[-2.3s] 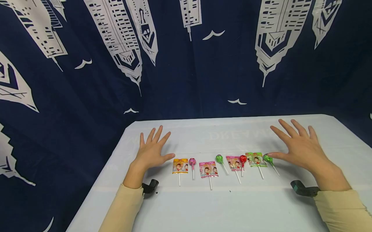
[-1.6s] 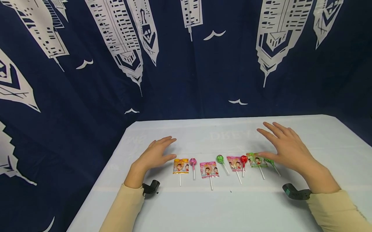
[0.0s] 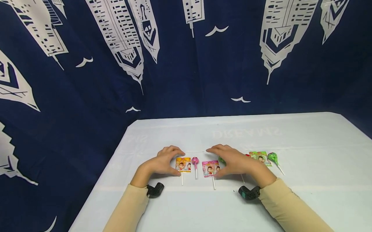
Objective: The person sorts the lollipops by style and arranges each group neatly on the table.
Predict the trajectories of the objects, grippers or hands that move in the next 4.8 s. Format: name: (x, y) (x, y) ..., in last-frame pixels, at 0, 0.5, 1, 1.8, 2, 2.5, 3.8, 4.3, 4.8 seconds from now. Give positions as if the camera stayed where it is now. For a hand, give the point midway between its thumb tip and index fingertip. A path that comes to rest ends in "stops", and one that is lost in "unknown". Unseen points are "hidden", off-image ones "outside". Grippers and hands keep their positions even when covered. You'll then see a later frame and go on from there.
flat lollipop in orange wrapper: (183, 166) (183, 164) (183, 164) (183, 163) (182, 161) (180, 153) (185, 143) stops
left hand: (187, 165) (187, 164) (187, 163) (186, 163) (186, 162) (183, 153) (188, 142) stops

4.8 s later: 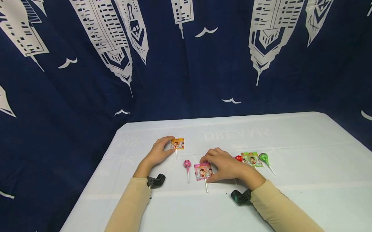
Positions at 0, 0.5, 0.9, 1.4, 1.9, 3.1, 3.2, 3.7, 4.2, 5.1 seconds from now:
flat lollipop in pink wrapper: (203, 171) (204, 171) (204, 171) (203, 171) (202, 166) (200, 143) (199, 142) (195, 140) (192, 143) (192, 144)
right hand: (208, 172) (207, 172) (208, 172) (208, 171) (207, 168) (204, 144) (203, 143) (199, 141) (197, 144) (196, 144)

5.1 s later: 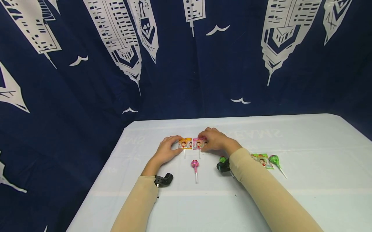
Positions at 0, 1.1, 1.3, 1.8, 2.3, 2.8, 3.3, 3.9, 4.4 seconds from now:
right hand: (204, 144) (203, 144) (203, 144) (204, 142) (210, 134) (220, 144) (234, 154) (240, 163) (241, 166)

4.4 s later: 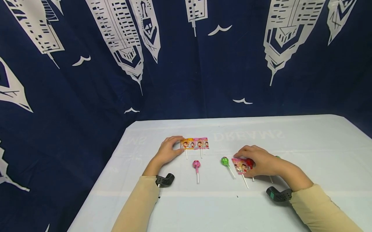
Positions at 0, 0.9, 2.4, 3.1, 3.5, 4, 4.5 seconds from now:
flat lollipop in pink wrapper: (241, 166) (239, 165) (238, 156) (228, 140) (220, 138) (217, 138) (214, 141)
right hand: (243, 167) (241, 166) (241, 157) (231, 141) (223, 138) (220, 139) (218, 141)

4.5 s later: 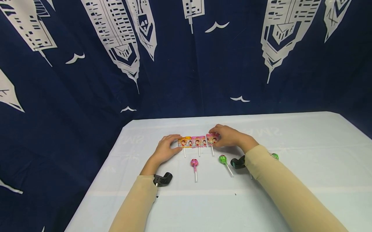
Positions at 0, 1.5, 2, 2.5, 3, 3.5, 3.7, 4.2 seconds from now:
right hand: (215, 139) (214, 141) (214, 140) (218, 140) (226, 138) (234, 142) (239, 144) (254, 153)

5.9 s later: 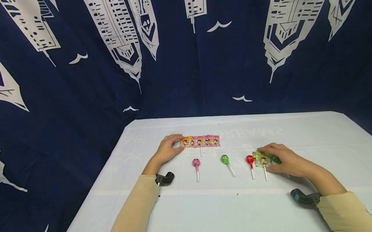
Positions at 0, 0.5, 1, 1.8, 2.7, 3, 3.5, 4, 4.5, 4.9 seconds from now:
flat lollipop in green wrapper: (263, 160) (262, 160) (263, 155) (258, 145) (234, 139) (231, 140) (229, 141) stops
right hand: (264, 160) (264, 160) (265, 156) (260, 146) (237, 140) (234, 140) (232, 142) stops

